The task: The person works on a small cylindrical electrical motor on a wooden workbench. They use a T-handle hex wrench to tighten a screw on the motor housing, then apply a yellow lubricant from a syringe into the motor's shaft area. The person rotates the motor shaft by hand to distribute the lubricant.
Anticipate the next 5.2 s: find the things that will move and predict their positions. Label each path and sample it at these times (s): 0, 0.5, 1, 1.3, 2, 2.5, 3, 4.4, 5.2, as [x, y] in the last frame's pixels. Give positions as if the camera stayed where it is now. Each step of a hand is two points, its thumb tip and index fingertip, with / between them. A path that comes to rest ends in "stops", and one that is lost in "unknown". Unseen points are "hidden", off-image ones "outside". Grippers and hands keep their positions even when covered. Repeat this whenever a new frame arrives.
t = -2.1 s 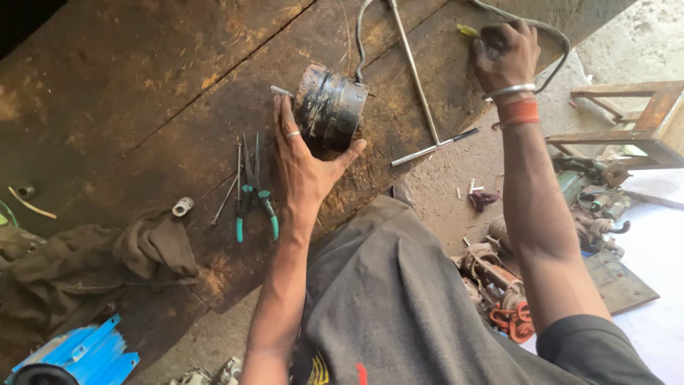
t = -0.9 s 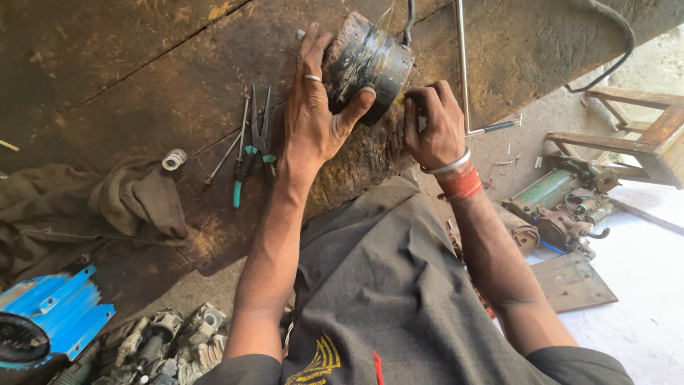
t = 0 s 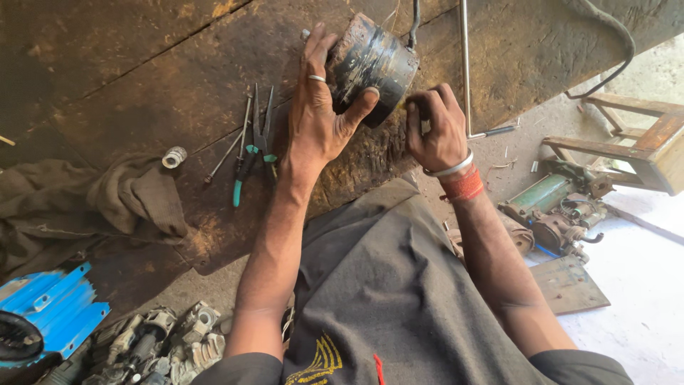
syringe of yellow lubricant: [406, 103] [406, 103] [405, 104] [406, 107] [404, 107] [405, 107] [433, 72] stops
left hand: [373, 105]/[327, 34] [373, 103]/[327, 36] [372, 104]/[327, 35] [372, 103]/[328, 36] [371, 103]/[327, 36] [371, 104]/[326, 36] [392, 125]/[330, 36] stops
right hand: [414, 104]/[412, 101] [412, 105]/[411, 101] [413, 104]/[411, 101] [416, 105]/[414, 102] [414, 102]/[412, 102] [418, 106]/[416, 104] [449, 71]/[450, 70] [445, 68]/[446, 69] [447, 65]/[447, 64]

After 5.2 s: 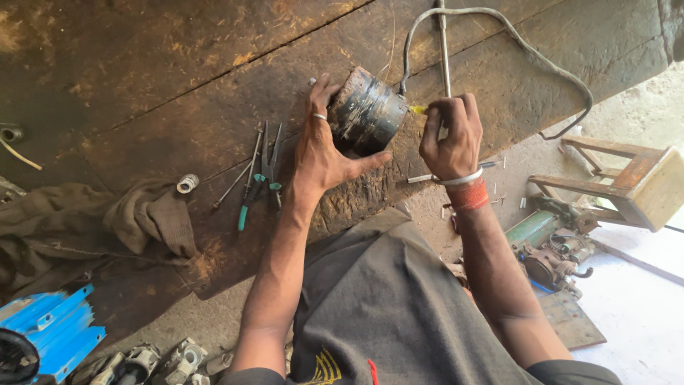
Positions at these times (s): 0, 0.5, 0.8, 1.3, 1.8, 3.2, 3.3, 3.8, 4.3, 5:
black cylindrical motor with cable: [368, 111] [365, 112] [366, 111] [364, 113] [350, 100] [343, 132] [344, 132] [342, 127] [361, 115] [346, 119]
syringe of yellow lubricant: [423, 110] [419, 109] [419, 109] [454, 96] [483, 86] stops
steel T-handle wrench: [447, 81] [447, 81] [447, 81] [447, 81] [447, 81] [465, 197] [465, 196] [474, 197] [527, 188] [444, 191]
left hand: [387, 161]/[332, 84] [387, 162]/[331, 85] [386, 161]/[331, 84] [383, 159]/[331, 85] [359, 139]/[325, 64] [374, 91]/[333, 83] [375, 88]/[333, 81] [388, 145]/[327, 73] [382, 150]/[338, 66] [368, 164]/[331, 77]
right hand: [434, 107]/[434, 107] [432, 108]/[432, 107] [432, 108]/[432, 108] [467, 96]/[466, 96] [453, 181]/[446, 155] [458, 251]/[453, 248] [456, 254]/[453, 251] [458, 251]/[450, 249] [481, 245]/[470, 237] [475, 248]/[466, 239]

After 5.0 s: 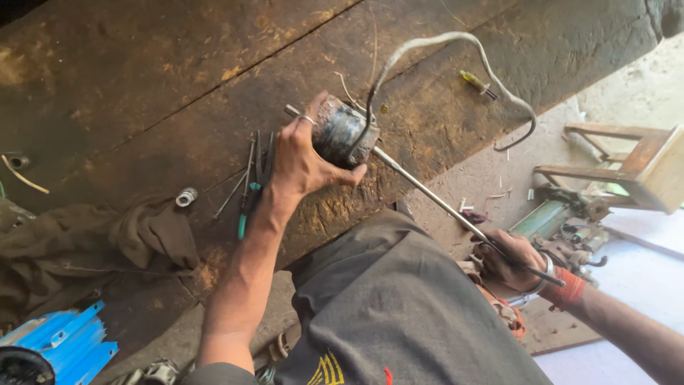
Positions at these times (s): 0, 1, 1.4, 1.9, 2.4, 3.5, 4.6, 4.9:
black cylindrical motor with cable: [343, 133] [360, 121] [357, 131] [354, 137] [350, 125] [363, 128] [353, 138] [356, 135]
steel T-handle wrench: [436, 199] [476, 174] [471, 174] [455, 196] [439, 204] [449, 198] [446, 194] [438, 201]
left hand: [368, 174]/[325, 94] [375, 163]/[352, 102] [372, 175]/[356, 106] [357, 189]/[354, 108] [358, 167]/[352, 95] [362, 166]/[371, 107] [352, 178]/[361, 103] [357, 178]/[363, 102]
right hand: [486, 248]/[477, 239] [611, 222]/[575, 217] [579, 186]/[550, 178] [514, 198]/[511, 220] [505, 221]/[501, 239] [501, 234]/[475, 236] [545, 270]/[493, 222] [500, 214]/[475, 228]

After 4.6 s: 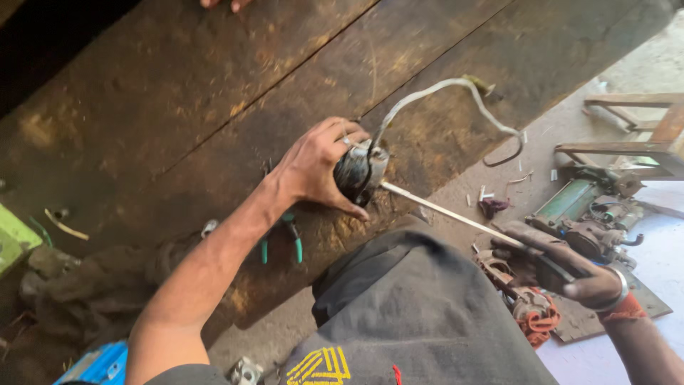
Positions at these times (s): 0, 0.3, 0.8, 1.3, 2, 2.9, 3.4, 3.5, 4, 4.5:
black cylindrical motor with cable: [359, 171] [362, 168] [361, 161] [359, 149] [356, 141] [353, 137] [354, 137] [355, 140] [374, 157] [372, 159]
steel T-handle wrench: [460, 217] [454, 216] [452, 218] [456, 210] [475, 184] [485, 182] [495, 168] [487, 180] [454, 206] [463, 211]
left hand: [362, 211]/[364, 136] [367, 211]/[366, 134] [368, 194]/[362, 130] [370, 188]/[361, 122] [366, 187]/[356, 132] [352, 166]/[357, 115] [363, 170]/[357, 106] [366, 179]/[359, 113] [376, 197]/[372, 117] [375, 192]/[372, 116]
right hand: [569, 289]/[512, 235] [519, 222]/[494, 235] [518, 232]/[516, 240] [511, 238]/[521, 226] [606, 214]/[585, 211] [576, 231]/[614, 227] [672, 196]/[623, 173] [615, 179]/[602, 163] [507, 212]/[511, 226] [546, 208]/[561, 216]

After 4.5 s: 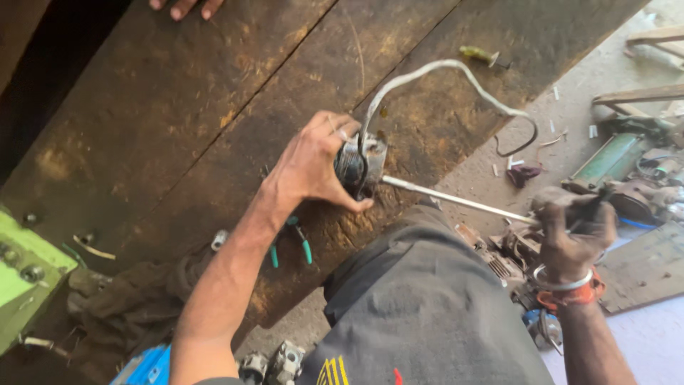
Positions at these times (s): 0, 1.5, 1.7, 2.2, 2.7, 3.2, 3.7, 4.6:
black cylindrical motor with cable: [359, 165] [348, 144] [352, 139] [347, 148] [349, 145] [341, 146] [339, 139] [336, 149]
steel T-handle wrench: [465, 202] [495, 172] [504, 161] [484, 166] [502, 162] [533, 157] [532, 128] [481, 178]
left hand: [366, 198]/[354, 120] [349, 184]/[343, 106] [351, 179]/[343, 107] [358, 178]/[338, 110] [345, 192]/[324, 104] [343, 182]/[315, 107] [343, 183]/[311, 104] [334, 193]/[323, 116]
right hand: [553, 193]/[570, 200] [579, 144]/[565, 153] [620, 138]/[598, 147] [584, 138]/[592, 134] [584, 144]/[580, 141] [617, 130]/[614, 122] [619, 130]/[616, 118] [595, 177]/[547, 155]

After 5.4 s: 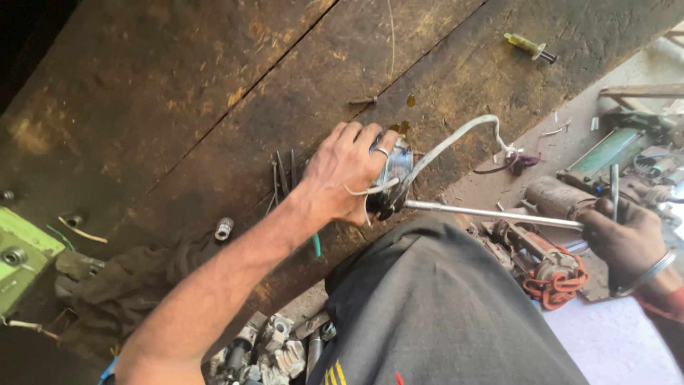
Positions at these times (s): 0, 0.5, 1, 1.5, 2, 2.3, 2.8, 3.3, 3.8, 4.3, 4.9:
black cylindrical motor with cable: [387, 176] [388, 155] [387, 184] [389, 190] [392, 193] [391, 195] [383, 206] [381, 188] [376, 185] stops
steel T-handle wrench: [502, 216] [554, 200] [529, 237] [641, 221] [596, 179] [534, 182] [555, 186] [580, 180] [585, 173] [580, 180] [588, 263]
long thin bolt: hidden hidden hidden hidden hidden hidden hidden hidden [329, 211] [245, 266] hidden
left hand: [354, 205]/[387, 129] [391, 206]/[389, 127] [386, 228]/[404, 160] [422, 255]/[380, 159] [429, 226]/[386, 188] [442, 248]/[393, 189] [364, 243]/[347, 203] [350, 217]/[345, 207] [330, 216]/[328, 205] [191, 258]/[189, 246] [344, 219]/[334, 210]
right hand: [585, 211]/[592, 217] outside/[671, 228] outside/[645, 231] outside outside/[681, 245] [564, 235]/[546, 223] [602, 248]/[595, 236] [624, 238]/[623, 227] [631, 234]/[626, 230] [619, 231]/[609, 239] [617, 246]/[597, 253]

